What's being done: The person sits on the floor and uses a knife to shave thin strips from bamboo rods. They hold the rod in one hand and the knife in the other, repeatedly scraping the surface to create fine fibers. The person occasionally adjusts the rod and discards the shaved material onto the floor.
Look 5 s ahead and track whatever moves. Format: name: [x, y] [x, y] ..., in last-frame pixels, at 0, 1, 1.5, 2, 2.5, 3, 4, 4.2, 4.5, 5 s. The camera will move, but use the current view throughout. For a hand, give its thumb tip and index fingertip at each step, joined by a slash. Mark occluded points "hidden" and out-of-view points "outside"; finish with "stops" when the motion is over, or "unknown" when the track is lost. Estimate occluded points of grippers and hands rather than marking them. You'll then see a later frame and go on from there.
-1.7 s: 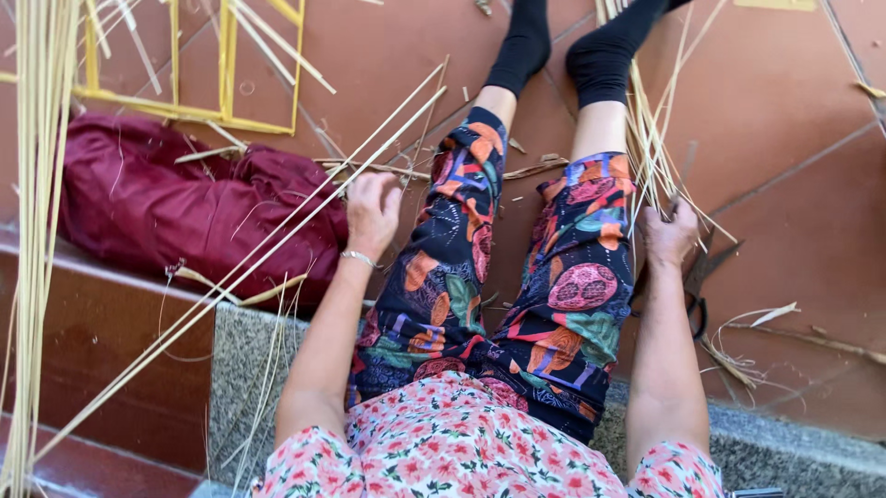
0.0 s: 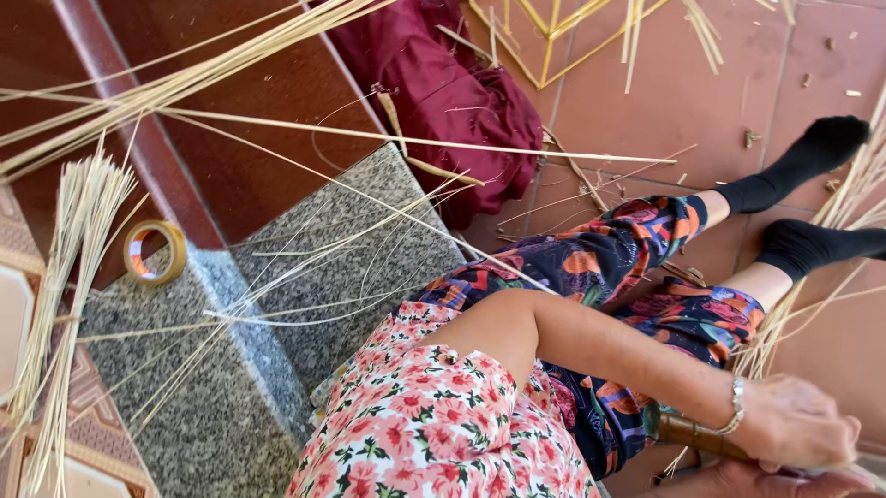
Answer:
cleaver knife with wooden handle: [741, 445] outside [780, 354] outside [841, 395] [801, 414] [802, 428] [802, 429] [807, 421] [799, 434]
long thin bamboo strip: [450, 238] [682, 245] [734, 211] [832, 246] [799, 222] [862, 234] outside outside outside outside
left hand: [846, 470]/[804, 465] [637, 225]/[639, 229] [725, 288]/[764, 269] [721, 230]/[700, 219] [808, 354]/[832, 348] [805, 363]/[799, 345] [820, 388]/[817, 374] [815, 392]/[813, 378] [814, 386]/[819, 373] [778, 383]/[798, 380]
right hand: [853, 481]/[830, 425] outside [808, 345]/[769, 300] outside [837, 380]/[856, 339] [851, 442]/[808, 355] [837, 470]/[810, 374] [833, 471]/[809, 379] [843, 459]/[817, 372] [837, 471]/[780, 367]

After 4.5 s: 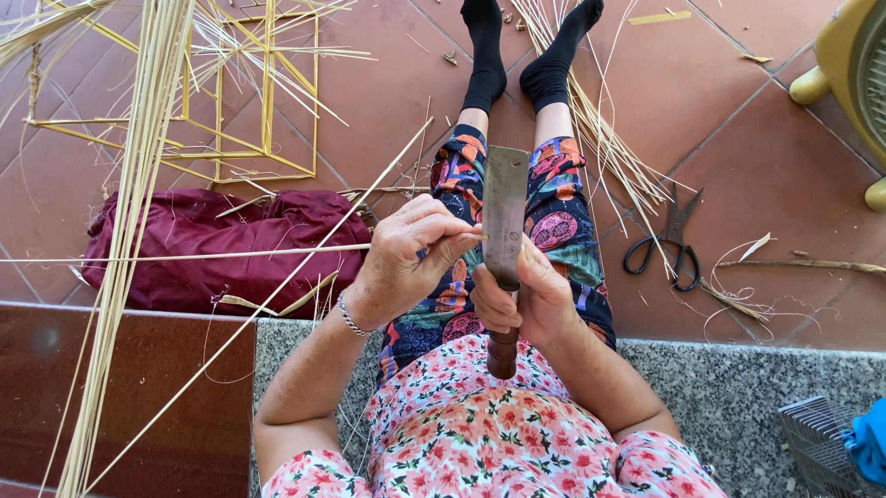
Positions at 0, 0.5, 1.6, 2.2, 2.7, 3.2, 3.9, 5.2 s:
cleaver knife with wooden handle: [503, 257] [512, 266] [524, 266] [502, 266] [630, 232] [601, 240] [597, 246] [529, 256]
long thin bamboo strip: [242, 253] [241, 263] [265, 271] [285, 269] [305, 263] [321, 274] [320, 274] [312, 276]
left hand: [476, 241]/[469, 232] [463, 262]/[469, 247] [450, 275]/[443, 264] [455, 272]/[452, 243] [418, 240]/[415, 226] [440, 253]/[440, 241] [438, 253]/[438, 242] [523, 258]/[523, 213]
right hand: [532, 254]/[476, 228] [541, 263]/[465, 246] [553, 275]/[466, 262] [536, 269]/[477, 255] [664, 235]/[588, 183] [640, 228]/[567, 197] [636, 235]/[564, 200] [552, 239]/[506, 238]

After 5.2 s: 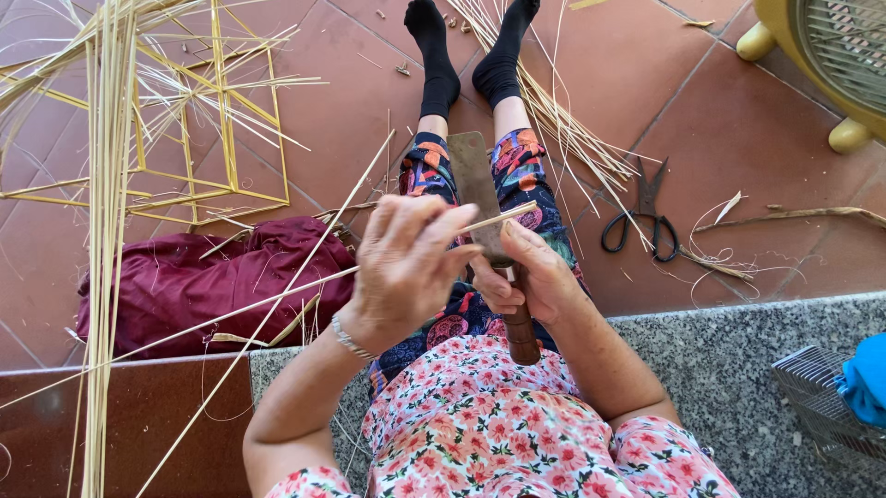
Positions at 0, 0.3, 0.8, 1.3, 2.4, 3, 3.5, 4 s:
cleaver knife with wooden handle: [491, 246] [485, 250] [497, 224] [529, 201] [466, 225] [491, 201] [492, 231] [518, 206]
long thin bamboo strip: [277, 297] [277, 299] [270, 293] [295, 243] [365, 246] [424, 237] [460, 224] [442, 229]
left hand: [478, 249]/[467, 206] [507, 232]/[515, 205] [426, 189]/[424, 183] [39, 163]/[113, 170] [484, 164]/[472, 161] [395, 184]/[399, 180] [440, 206]/[444, 200] [260, 265]/[278, 254]
right hand: [511, 226]/[467, 231] [500, 229]/[483, 255] [515, 190]/[469, 197] [548, 162]/[505, 165] [465, 195]/[455, 215] [499, 177]/[467, 185] [494, 209]/[480, 221] [522, 181]/[501, 190]

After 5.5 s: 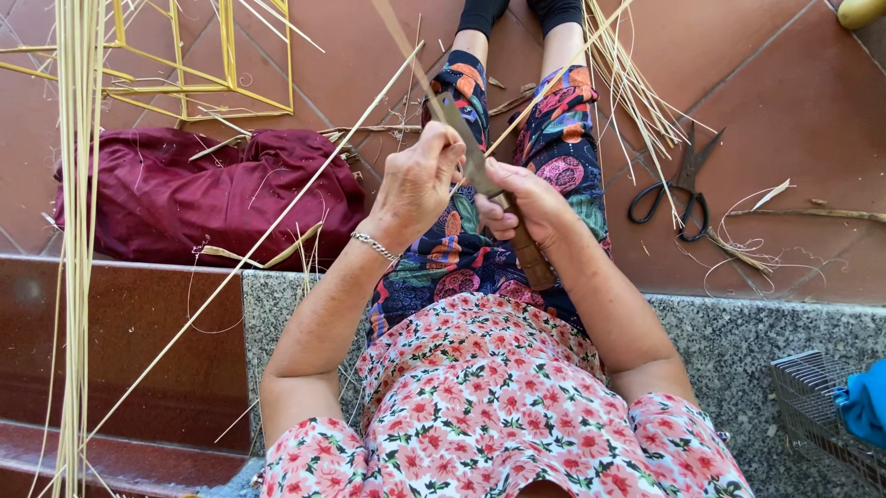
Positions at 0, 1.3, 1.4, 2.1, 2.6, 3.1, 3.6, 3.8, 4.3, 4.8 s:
cleaver knife with wooden handle: [491, 191] [470, 216] [471, 216] [479, 198] [495, 202] [494, 197] [492, 194] [489, 195] [458, 302] [443, 353]
long thin bamboo strip: [473, 166] [460, 179] [461, 179] [470, 162] [488, 160] [491, 163] [487, 164] [487, 165] [542, 273] [264, 397]
left hand: [460, 148]/[453, 147] [452, 180]/[441, 158] [458, 182]/[449, 164] [435, 175]/[437, 180] [384, 154]/[371, 124] [436, 210]/[437, 213] [435, 209]/[436, 214] [436, 208]/[438, 213] [389, 310]/[384, 309] [329, 467]/[334, 458]
right hand: [490, 160]/[473, 181] [470, 188]/[458, 207] [469, 188]/[459, 209] [482, 174]/[466, 185] [498, 170]/[469, 177] [503, 166]/[459, 179] [498, 167]/[454, 189] [496, 169]/[454, 188] [488, 304]/[439, 312] outside/[439, 495]

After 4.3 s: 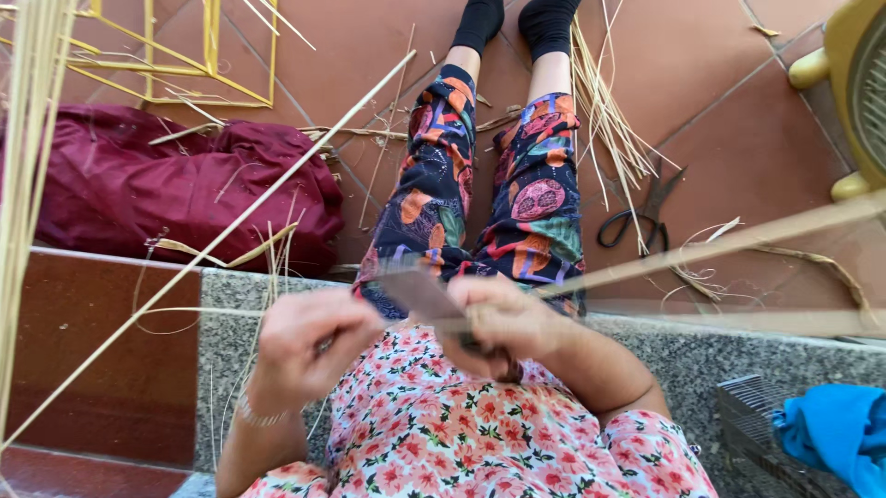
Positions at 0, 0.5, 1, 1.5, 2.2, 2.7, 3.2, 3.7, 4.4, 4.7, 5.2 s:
cleaver knife with wooden handle: [450, 318] [436, 370] [417, 435] [479, 220] [464, 166] [472, 137] [477, 129] [389, 227] [383, 252] [392, 256] [394, 260]
long thin bamboo strip: [533, 295] [237, 411] [389, 435] [393, 286] [384, 231] [391, 197] [384, 163] [395, 193] [382, 216] [391, 220] [396, 226]
left hand: [377, 323]/[373, 321] [302, 487]/[306, 478] [331, 379]/[319, 357] [326, 318]/[319, 312] [321, 281]/[326, 299] [312, 255]/[320, 281] [313, 248]/[318, 245] [350, 255]/[360, 251] [351, 282]/[354, 277] [362, 282]/[366, 276] [366, 282]/[368, 273]
right hand: [481, 323]/[429, 327] outside [492, 406]/[430, 420] [508, 211]/[448, 225] [477, 135]/[437, 152] [484, 112]/[448, 125] [492, 93]/[444, 100] [392, 212]/[358, 220] [383, 235]/[356, 249] [390, 237]/[360, 258] [399, 238]/[369, 261]

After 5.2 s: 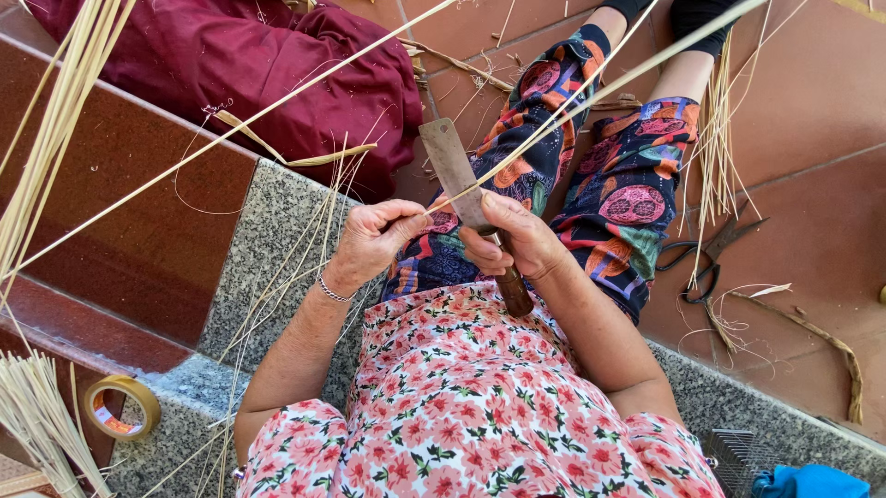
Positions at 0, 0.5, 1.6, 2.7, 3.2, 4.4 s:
cleaver knife with wooden handle: [473, 214] [475, 218] [539, 209] [544, 199] [550, 182] [507, 203]
long thin bamboo strip: [485, 178] [493, 183] [500, 122] [530, 110] [534, 116] [528, 149]
left hand: [425, 223]/[429, 214] [430, 222]/[432, 219] [415, 189]/[422, 184] [422, 176]/[418, 177] [428, 182]/[423, 180] [465, 185]/[462, 184]
right hand: [491, 195]/[445, 204] [490, 197]/[440, 207] [554, 184]/[505, 177] [573, 165]/[534, 151] [579, 148]/[536, 136] [521, 172]/[486, 193]

